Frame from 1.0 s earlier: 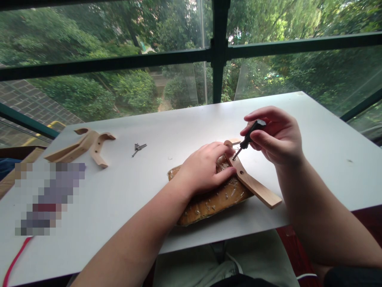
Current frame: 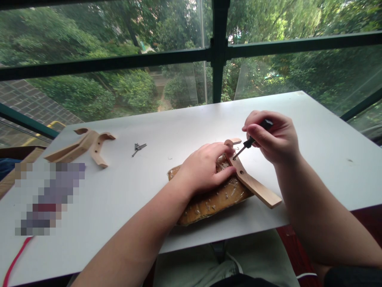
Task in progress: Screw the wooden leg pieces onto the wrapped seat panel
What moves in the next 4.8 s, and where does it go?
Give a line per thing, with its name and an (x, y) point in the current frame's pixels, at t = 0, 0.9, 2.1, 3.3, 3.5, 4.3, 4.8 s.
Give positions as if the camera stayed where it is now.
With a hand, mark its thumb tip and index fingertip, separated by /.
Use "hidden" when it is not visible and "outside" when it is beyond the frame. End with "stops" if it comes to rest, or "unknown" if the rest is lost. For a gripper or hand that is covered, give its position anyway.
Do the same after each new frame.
right hand: (249, 128)/(247, 132) (259, 126)/(247, 118) (243, 133)/(244, 123) (242, 139)/(240, 129) (244, 134)/(242, 134) (254, 133)/(247, 118) (244, 135)/(249, 129)

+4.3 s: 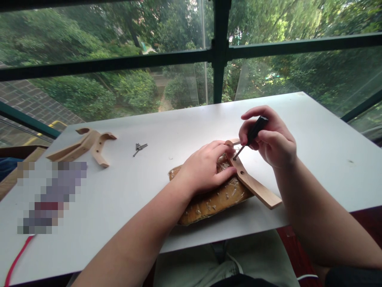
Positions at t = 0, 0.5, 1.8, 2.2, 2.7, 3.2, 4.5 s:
right hand: (255, 133)/(248, 119) (245, 135)/(250, 129) (245, 139)/(248, 131) (245, 135)/(248, 132) (252, 135)/(241, 129) (243, 143)/(250, 138) (256, 126)/(243, 116)

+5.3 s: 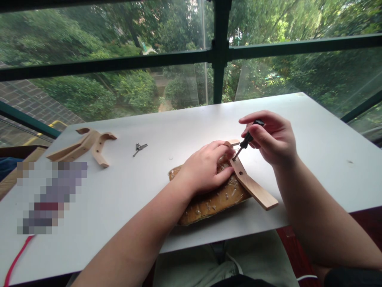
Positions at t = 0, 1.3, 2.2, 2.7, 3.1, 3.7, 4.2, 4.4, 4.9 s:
right hand: (250, 127)/(244, 122) (264, 128)/(248, 130) (251, 134)/(260, 135) (259, 136)/(242, 134) (251, 143)/(247, 136) (252, 134)/(245, 132) (252, 142)/(243, 137) (249, 147)/(249, 139) (247, 137)/(242, 128)

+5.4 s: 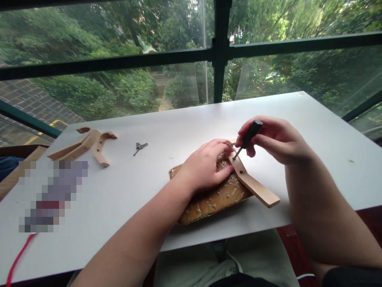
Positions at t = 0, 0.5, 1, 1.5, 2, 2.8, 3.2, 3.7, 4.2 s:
right hand: (254, 139)/(242, 134) (248, 147)/(258, 139) (255, 139)/(247, 134) (255, 141)/(243, 135) (248, 145)/(253, 137) (254, 133)/(241, 126) (251, 139)/(245, 131) (245, 135)/(249, 129) (244, 134)/(249, 128)

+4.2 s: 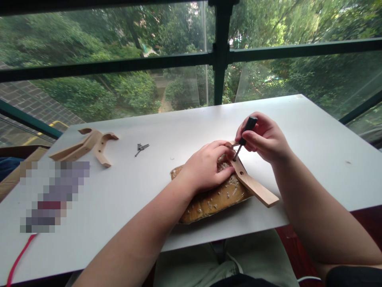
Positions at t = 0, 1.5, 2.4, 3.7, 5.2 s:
black-handled screwdriver: (245, 136) (254, 137) (250, 140) (248, 139) (247, 138)
right hand: (244, 135)/(249, 130) (263, 126)/(257, 124) (252, 126)/(252, 135) (256, 135)/(248, 127) (245, 127)/(246, 133)

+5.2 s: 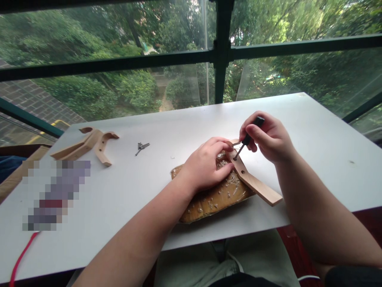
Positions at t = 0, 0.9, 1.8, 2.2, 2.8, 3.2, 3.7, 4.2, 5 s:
curved wooden leg piece: (248, 179) (249, 179) (249, 178) (249, 179) (249, 179) (247, 178) (241, 173) stops
left hand: (231, 164)/(234, 154) (231, 164)/(234, 156) (231, 163)/(234, 154) (231, 165)/(233, 154) (232, 166)/(234, 156) (235, 166)/(236, 162) (224, 176)/(227, 165) (142, 156)/(141, 147) (143, 149)/(145, 147)
right hand: (247, 126)/(248, 131) (245, 122)/(242, 131) (258, 134)/(244, 121) (252, 133)/(240, 116) (249, 143)/(249, 133) (255, 121)/(252, 121) (248, 125)/(245, 129) (245, 125)/(238, 126) (243, 124)/(237, 123)

